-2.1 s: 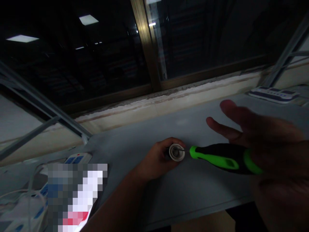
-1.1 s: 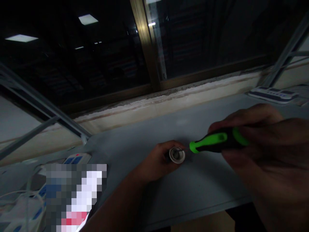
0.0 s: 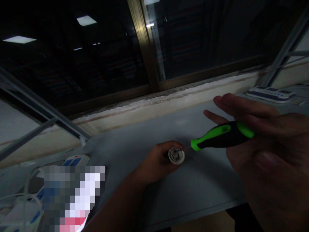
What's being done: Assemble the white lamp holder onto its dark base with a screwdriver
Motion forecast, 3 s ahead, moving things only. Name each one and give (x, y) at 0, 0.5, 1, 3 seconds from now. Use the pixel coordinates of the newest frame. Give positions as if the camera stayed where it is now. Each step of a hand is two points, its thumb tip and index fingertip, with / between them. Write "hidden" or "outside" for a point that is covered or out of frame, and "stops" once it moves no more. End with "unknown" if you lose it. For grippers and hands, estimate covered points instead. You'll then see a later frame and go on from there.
green and black screwdriver: (218, 137) (217, 141) (220, 139) (217, 121)
white lamp holder with dark base: (176, 155) (177, 156) (178, 157) (162, 158)
left hand: (186, 166)/(184, 155) (188, 166)/(187, 156) (188, 166)/(186, 160) (100, 191)/(91, 169)
right hand: (248, 152)/(247, 125) (242, 154)/(245, 130) (243, 148)/(246, 129) (201, 135)/(239, 97)

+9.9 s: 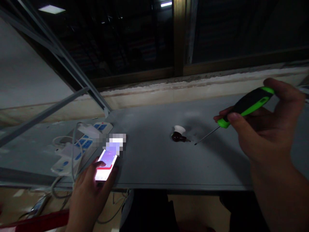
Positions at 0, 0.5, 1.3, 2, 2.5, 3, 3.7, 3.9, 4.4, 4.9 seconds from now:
left hand: (114, 171)/(105, 165) (115, 171)/(105, 165) (114, 170)/(103, 164) (114, 170)/(104, 164) (114, 170)/(104, 165) (114, 170)/(106, 165) (114, 170)/(105, 165) (114, 170)/(105, 165) (115, 169)/(99, 164) (114, 170)/(101, 165)

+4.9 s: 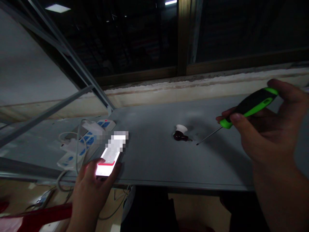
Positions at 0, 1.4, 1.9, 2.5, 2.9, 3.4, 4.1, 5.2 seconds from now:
green and black screwdriver: (244, 109) (243, 109) (245, 109) (225, 120) (214, 134) (210, 137) (219, 135) (218, 135)
white lamp holder with dark base: (181, 133) (181, 133) (181, 133) (181, 133) (179, 131) (175, 143) (183, 153) (191, 155)
left hand: (116, 166)/(104, 161) (120, 154)/(113, 138) (120, 155)/(112, 137) (172, 146)/(170, 126) (176, 140)/(180, 131) (177, 138)/(177, 139) (187, 154)/(190, 149) (191, 159)/(198, 155)
right hand: (224, 122)/(276, 84) (230, 118)/(271, 83) (230, 119)/(272, 83) (222, 128)/(209, 112) (217, 137)/(199, 131) (202, 137)/(193, 133) (204, 134)/(202, 135) (217, 140)/(209, 132)

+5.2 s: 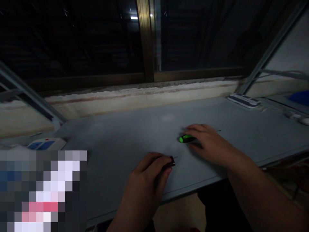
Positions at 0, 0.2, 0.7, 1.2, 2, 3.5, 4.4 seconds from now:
green and black screwdriver: (189, 138) (197, 132) (214, 120) (206, 123) (210, 128) (211, 130) (220, 126)
white lamp holder with dark base: (167, 165) (167, 165) (167, 166) (167, 166) (167, 166) (167, 168) (160, 167)
left hand: (167, 170)/(174, 163) (168, 169)/(173, 162) (168, 170)/(172, 161) (168, 170)/(173, 161) (169, 170)/(173, 161) (169, 172)/(174, 162) (162, 168)/(166, 164)
right hand: (189, 143)/(181, 136) (193, 138)/(190, 127) (214, 123)/(240, 98) (207, 136)/(232, 101) (206, 128)/(202, 104) (263, 104)/(241, 119) (220, 127)/(229, 126)

